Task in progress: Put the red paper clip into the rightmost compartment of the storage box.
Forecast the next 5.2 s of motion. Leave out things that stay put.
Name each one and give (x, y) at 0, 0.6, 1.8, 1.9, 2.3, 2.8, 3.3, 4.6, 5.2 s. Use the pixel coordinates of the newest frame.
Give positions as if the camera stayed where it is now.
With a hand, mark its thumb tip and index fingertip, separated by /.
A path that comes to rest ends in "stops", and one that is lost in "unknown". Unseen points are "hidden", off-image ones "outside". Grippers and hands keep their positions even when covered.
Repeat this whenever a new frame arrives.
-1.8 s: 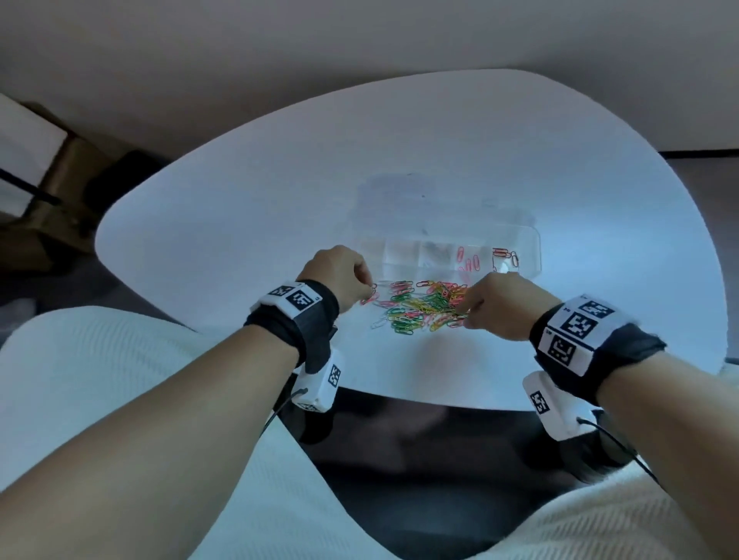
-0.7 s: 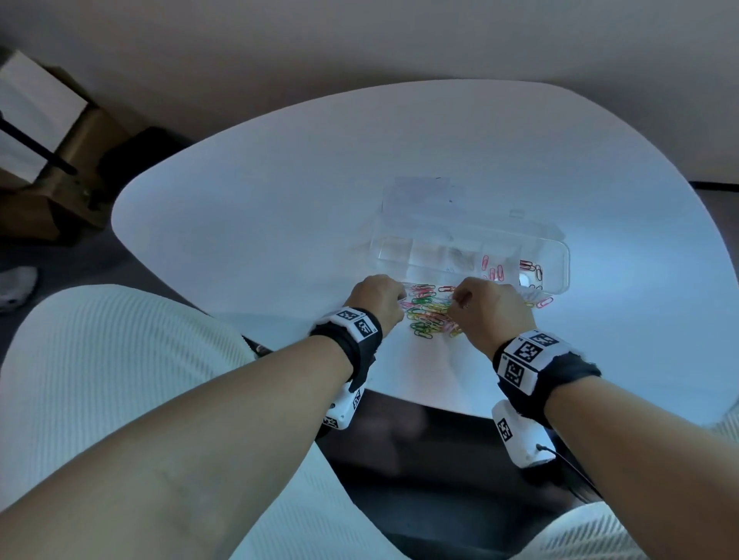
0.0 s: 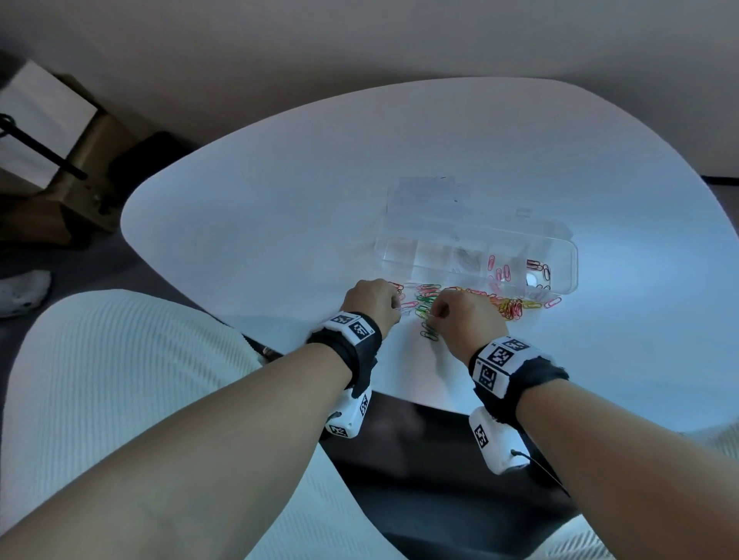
left hand: (393, 309)/(398, 311) (422, 305)/(420, 303) (420, 300)/(418, 300) (430, 299)/(427, 298) (450, 259)/(445, 254) (458, 239)/(455, 225) (457, 304)/(466, 307) (481, 303)/(487, 302) (486, 337)/(484, 342)
right hand: (434, 317)/(433, 318) (456, 304)/(460, 301) (462, 295)/(458, 310) (464, 291)/(457, 306) (485, 242)/(478, 259) (482, 230)/(489, 234) (550, 298)/(559, 313) (527, 327)/(514, 320) (543, 314)/(534, 319)

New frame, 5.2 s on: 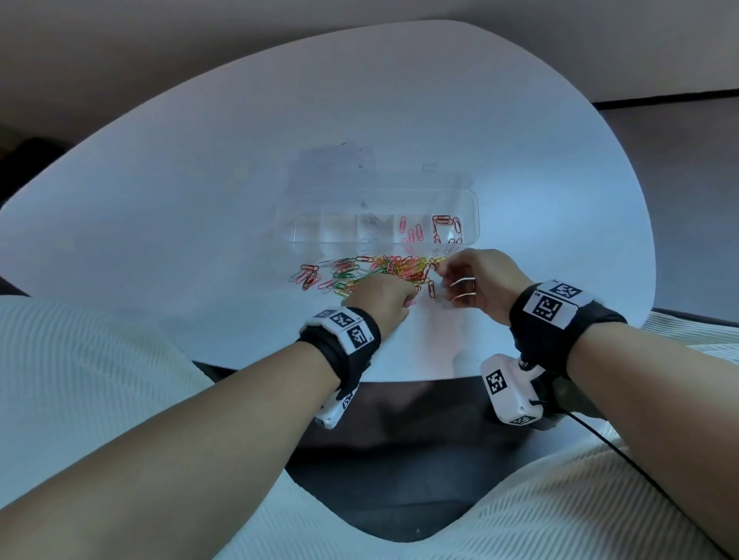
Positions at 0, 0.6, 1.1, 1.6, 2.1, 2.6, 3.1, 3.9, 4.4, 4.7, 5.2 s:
red paper clip: (432, 289) (432, 289) (432, 289) (432, 289) (432, 289) (432, 289) (432, 289) (432, 289) (432, 289) (431, 278) (444, 266)
left hand: (404, 301)/(403, 307) (393, 303)/(400, 288) (406, 296)/(398, 296) (409, 298)/(403, 298) (409, 297)/(407, 289) (402, 300)/(402, 305) (403, 294)/(401, 292) (409, 213)/(404, 212) (408, 281)/(417, 282) (420, 317)/(412, 317) (407, 295)/(408, 292)
right hand: (452, 268)/(442, 275) (479, 266)/(471, 268) (470, 266)/(477, 275) (435, 265)/(450, 287) (444, 268)/(427, 280) (437, 271)/(431, 278) (459, 280)/(435, 289) (453, 215)/(431, 183) (453, 262)/(436, 270) (433, 283)/(433, 286) (451, 265)/(445, 260)

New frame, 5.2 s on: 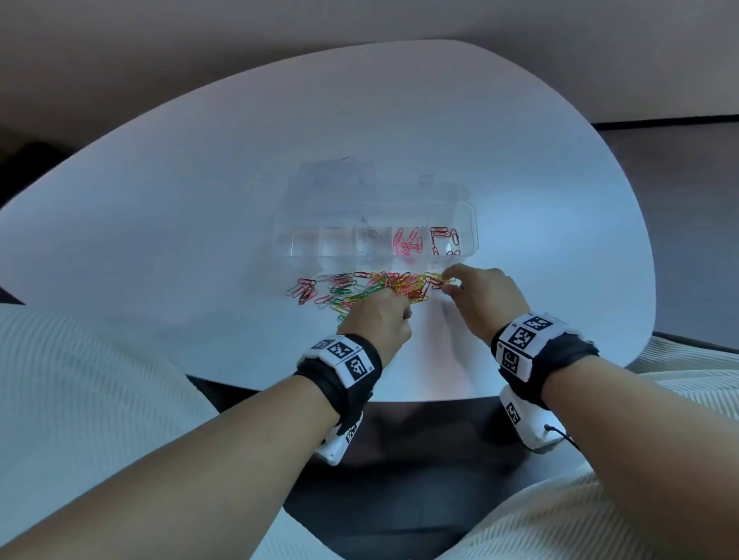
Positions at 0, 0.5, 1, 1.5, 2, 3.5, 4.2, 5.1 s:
red paper clip: (442, 284) (441, 287) (442, 285) (432, 283) (453, 227) hidden hidden hidden
left hand: (404, 313)/(406, 309) (405, 315)/(403, 314) (409, 320)/(407, 322) (405, 283)/(408, 285) (407, 261)/(409, 262) (429, 283)/(420, 285) (382, 283)/(394, 269) (401, 280)/(405, 282)
right hand: (449, 284)/(444, 279) (453, 286)/(456, 287) (443, 280)/(450, 282) (435, 282)/(439, 289) (454, 227)/(456, 237) (444, 292)/(450, 288) (435, 295)/(427, 288) (420, 276)/(423, 282)

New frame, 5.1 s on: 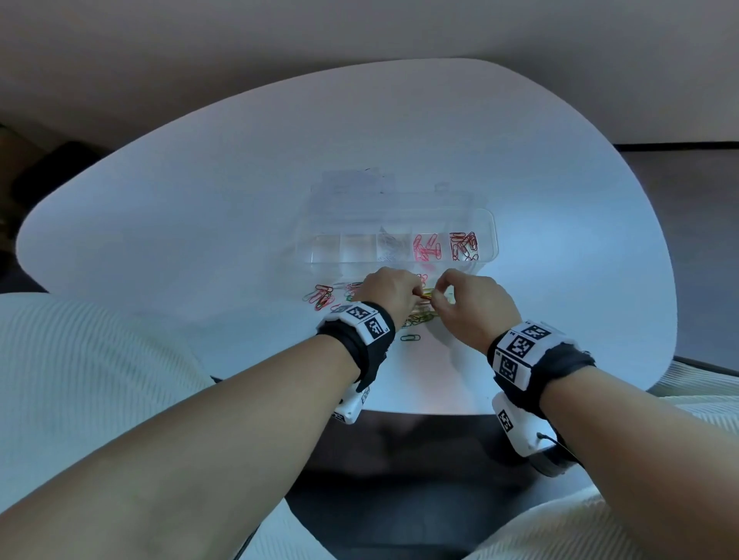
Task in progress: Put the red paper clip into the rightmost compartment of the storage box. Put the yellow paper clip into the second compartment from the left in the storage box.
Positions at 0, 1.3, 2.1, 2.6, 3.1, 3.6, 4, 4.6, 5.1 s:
red paper clip: hidden hidden hidden hidden hidden hidden (408, 281) (423, 264) (474, 218)
left hand: (418, 291)/(421, 293) (371, 303)/(367, 305) (391, 293)/(385, 293) (400, 288)/(394, 293) (399, 288)/(393, 291) (402, 281)/(398, 290) (402, 281)/(395, 289) (416, 263)/(411, 272) (464, 215)/(466, 223)
right hand: (438, 288)/(440, 294) (413, 314)/(414, 310) (419, 298)/(425, 300) (424, 282)/(428, 289) (434, 298)/(429, 286) (449, 272)/(431, 266) (455, 277)/(452, 282) (461, 272)/(462, 287) (485, 191)/(478, 226)

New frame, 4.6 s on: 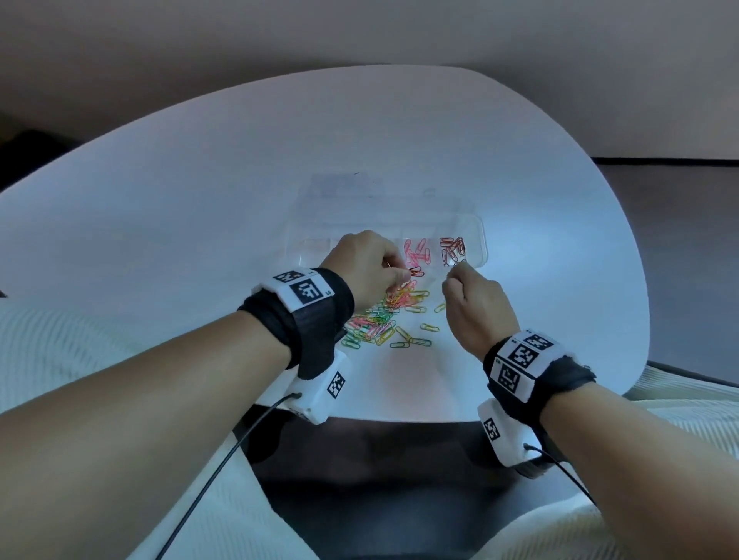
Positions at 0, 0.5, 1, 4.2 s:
red paper clip: (416, 271) (465, 226) hidden hidden
left hand: (408, 271)/(404, 280) (455, 223)/(457, 231) (437, 256)/(442, 254) (341, 248)/(342, 238)
right hand: (452, 280)/(453, 295) (477, 201)/(468, 234) (482, 249)/(473, 264) (373, 232)/(372, 236)

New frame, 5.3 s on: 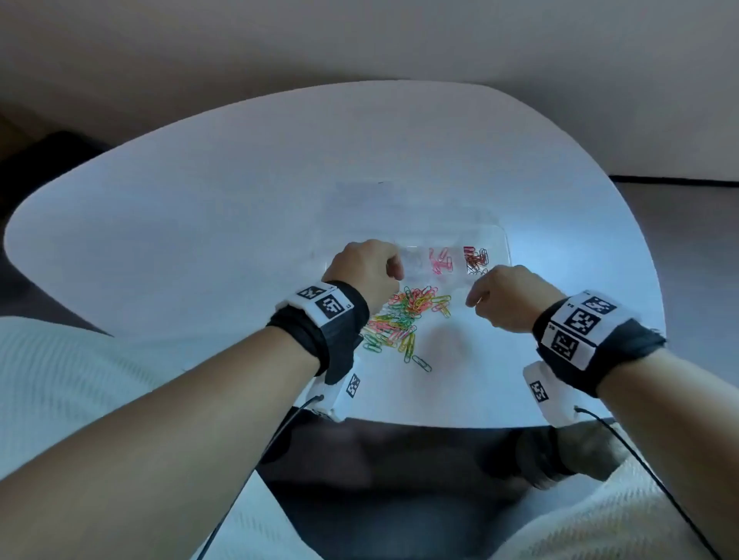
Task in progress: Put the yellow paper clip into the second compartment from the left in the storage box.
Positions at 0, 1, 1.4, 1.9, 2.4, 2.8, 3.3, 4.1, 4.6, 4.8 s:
yellow paper clip: hidden hidden hidden hidden (390, 331) (388, 330) (389, 334) (378, 281) (371, 241) (378, 237)
left hand: (385, 278)/(402, 278) (407, 336)/(404, 334) (396, 328)/(401, 338) (402, 317)/(399, 317) (380, 329)/(384, 321) (385, 327)/(374, 330) (384, 327)/(381, 328) (369, 283)/(372, 275) (366, 235)/(369, 232) (373, 238)/(378, 236)
right hand: (484, 303)/(471, 311) (462, 304)/(447, 295) (445, 327)/(427, 310) (452, 317)/(439, 317) (420, 334)/(427, 329) (436, 334)/(452, 341) (446, 307)/(449, 326) (408, 258)/(391, 259) (401, 185)/(396, 195) (426, 217)/(419, 215)

